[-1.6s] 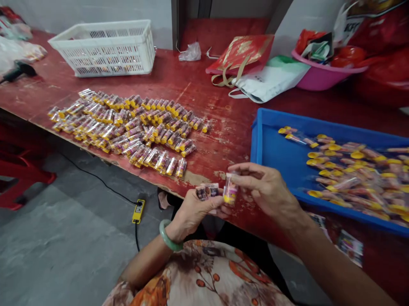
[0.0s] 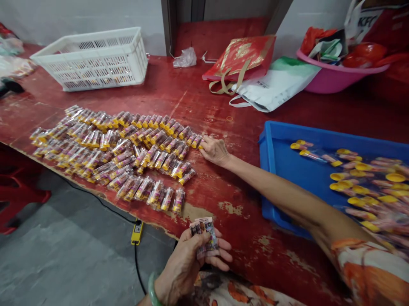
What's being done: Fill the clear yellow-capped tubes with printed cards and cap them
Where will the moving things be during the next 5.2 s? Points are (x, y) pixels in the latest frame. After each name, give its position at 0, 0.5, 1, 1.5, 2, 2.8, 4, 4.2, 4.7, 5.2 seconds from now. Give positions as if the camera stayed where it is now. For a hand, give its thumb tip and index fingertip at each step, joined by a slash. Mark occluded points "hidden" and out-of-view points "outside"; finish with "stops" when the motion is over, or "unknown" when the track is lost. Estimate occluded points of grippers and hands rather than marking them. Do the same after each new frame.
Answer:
stack of printed cards: (204, 235) (193, 213) (222, 233) (240, 258) (237, 263) (176, 245) (222, 239) (224, 240) (214, 248) (217, 250)
clear yellow-capped tube: (203, 144) (212, 170) (243, 231) (262, 255) (260, 261) (206, 154) (206, 144) stops
clear yellow-capped tube: hidden hidden hidden hidden hidden hidden (319, 166) (309, 274) (289, 291) outside
left hand: (211, 232)/(221, 234) (203, 202)/(210, 207) (247, 238)/(246, 233) (278, 272)/(270, 265) (279, 285)/(267, 267) (187, 237)/(195, 236) (243, 247)/(230, 230) (248, 252)/(233, 234) (242, 260)/(227, 243) (236, 252)/(227, 245)
right hand: (202, 148)/(201, 148) (221, 177)/(215, 174) (260, 263)/(261, 270) (285, 287)/(291, 292) (284, 294)/(287, 302) (205, 145)/(206, 147) (311, 165)/(305, 157) (309, 267)/(295, 241) (296, 293)/(283, 265) outside

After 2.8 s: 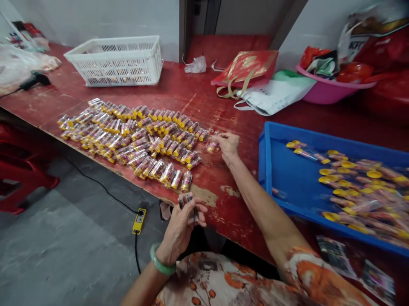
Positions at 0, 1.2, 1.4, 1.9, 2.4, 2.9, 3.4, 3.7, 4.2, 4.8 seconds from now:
stack of printed cards: (187, 205) (224, 201) (226, 203) (218, 206) (220, 208) (221, 210) (223, 210) (224, 212) stops
clear yellow-capped tube: hidden (309, 156) (290, 221) (274, 231) (266, 242) (264, 243) (267, 248) (267, 247) (278, 254) (253, 237)
left hand: (197, 197)/(202, 201) (241, 205)/(231, 197) (245, 209)/(234, 201) (240, 212)/(228, 205) (236, 207)/(228, 207) (238, 207)/(230, 208) (241, 209)/(231, 207) (240, 210)/(234, 207) (238, 208)/(232, 207) (240, 211)/(233, 211)
right hand: (213, 135)/(213, 138) (302, 155)/(297, 149) (291, 217)/(282, 201) (279, 230)/(272, 216) (265, 249)/(282, 247) (261, 250)/(281, 254) (263, 254)/(283, 261) (263, 252)/(281, 257) (273, 259)/(292, 265) (257, 254)/(264, 266)

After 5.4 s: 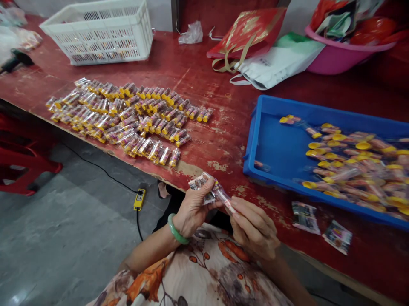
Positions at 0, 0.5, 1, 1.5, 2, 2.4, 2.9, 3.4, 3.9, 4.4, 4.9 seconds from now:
stack of printed cards: (201, 184) (203, 184) (204, 188) (204, 191) (203, 191) (198, 189) (174, 179) (160, 178) (169, 157) (166, 171) (175, 168)
clear yellow-capped tube: (224, 200) (223, 195) (219, 188) (218, 190) (216, 191) (211, 188) (199, 154) (193, 126) (192, 146) (189, 125) (188, 123)
left hand: (215, 180)/(213, 182) (222, 188)/(216, 183) (224, 193)/(219, 189) (228, 201)/(222, 191) (224, 201)/(222, 193) (219, 197)/(217, 190) (185, 173)/(189, 177) (172, 173)/(176, 178) (182, 153)/(182, 151) (176, 165)/(178, 165) (188, 166)/(183, 162)
right hand: (229, 216)/(229, 219) (220, 201)/(227, 199) (230, 200)/(228, 195) (231, 203)/(226, 203) (228, 204)/(223, 203) (226, 203)/(223, 193) (196, 148)/(201, 146) (198, 110)/(198, 113) (189, 140)/(190, 135) (185, 113)/(188, 115) (212, 111)/(215, 117)

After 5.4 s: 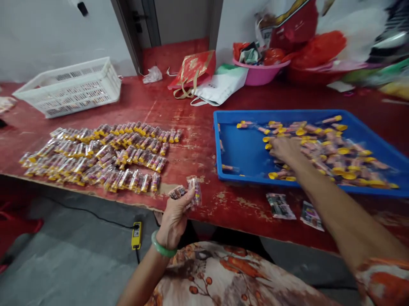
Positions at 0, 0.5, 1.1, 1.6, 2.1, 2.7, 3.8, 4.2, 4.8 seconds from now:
stack of printed cards: (181, 193) (188, 191) (183, 197) (183, 202) (187, 207) (189, 210) (172, 199) (152, 196) (166, 197)
clear yellow-capped tube: hidden (227, 206) (218, 207) (204, 201) (204, 202) (206, 204) (185, 193) (173, 156) (166, 149)
left hand: (194, 190)/(188, 192) (200, 185)/(196, 186) (196, 189)/(194, 191) (198, 198)/(195, 197) (207, 208)/(204, 206) (208, 210)/(207, 212) (186, 198)/(186, 196) (160, 188)/(168, 190) (172, 192)/(175, 191)
right hand: (268, 144)/(268, 142) (226, 211)/(231, 203) (216, 212)/(223, 205) (204, 214)/(208, 202) (214, 212)/(210, 209) (217, 215)/(211, 216) (182, 191)/(183, 185) (169, 151)/(175, 152) (177, 152)/(179, 153)

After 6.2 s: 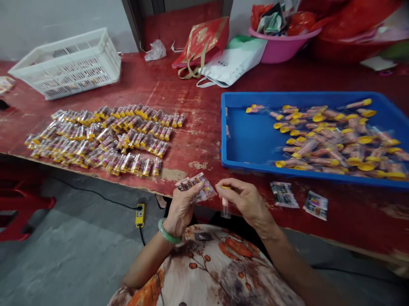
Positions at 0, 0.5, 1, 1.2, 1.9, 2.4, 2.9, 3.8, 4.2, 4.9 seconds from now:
stack of printed cards: (193, 185) (190, 186) (189, 186) (184, 185) (191, 191) (191, 192) (188, 193) (190, 197) (186, 196) (159, 188)
clear yellow-capped tube: (226, 201) (228, 199) (216, 195) (205, 191) (207, 189) (207, 188) (207, 190) (211, 197) (206, 195) (185, 163)
left hand: (205, 183)/(202, 179) (201, 181)/(198, 180) (198, 181)/(198, 181) (198, 184)/(197, 182) (209, 197)/(207, 191) (207, 194)/(207, 190) (204, 193)/(207, 190) (206, 201)/(208, 195) (200, 198)/(205, 194) (165, 179)/(172, 182)
right hand: (219, 190)/(218, 189) (232, 205)/(238, 198) (216, 207)/(224, 199) (213, 207)/(212, 197) (216, 200)/(212, 196) (215, 199)/(210, 198) (214, 201)/(209, 195) (211, 210)/(209, 183) (205, 214)/(202, 183) (180, 154)/(181, 154)

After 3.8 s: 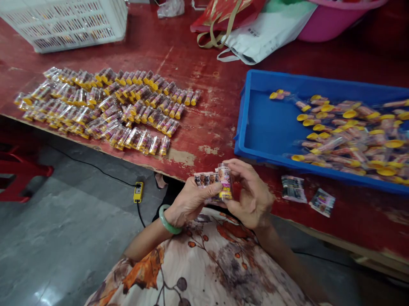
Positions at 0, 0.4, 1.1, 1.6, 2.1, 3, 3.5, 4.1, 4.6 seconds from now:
stack of printed cards: (206, 179) (200, 178) (168, 167) (171, 163) (192, 168) (226, 159) (230, 158) (218, 164) (212, 163)
clear yellow-capped tube: (225, 182) (219, 179) (196, 145) (194, 110) stops
clear yellow-capped tube: hidden hidden hidden hidden hidden hidden hidden (273, 173) (255, 179)
pile of yellow-capped tubes: (350, 138) (350, 138) (350, 138) (350, 138) (352, 137) (294, 121) (313, 118) (335, 117) (335, 117)
left hand: (227, 185)/(226, 179) (218, 182)/(221, 178) (176, 158)/(182, 162) (182, 164)/(182, 163) (206, 168)/(201, 166) (240, 161)/(229, 154) (250, 160)/(237, 155) (236, 168)/(228, 160) (230, 160)/(221, 160)
right hand: (224, 195)/(230, 167) (218, 198)/(221, 166) (193, 133)/(194, 134) (189, 100)/(192, 101) (384, 106)/(392, 108) (285, 117)/(285, 114) (273, 122)/(271, 125) (284, 169)/(278, 163) (261, 188)/(265, 177)

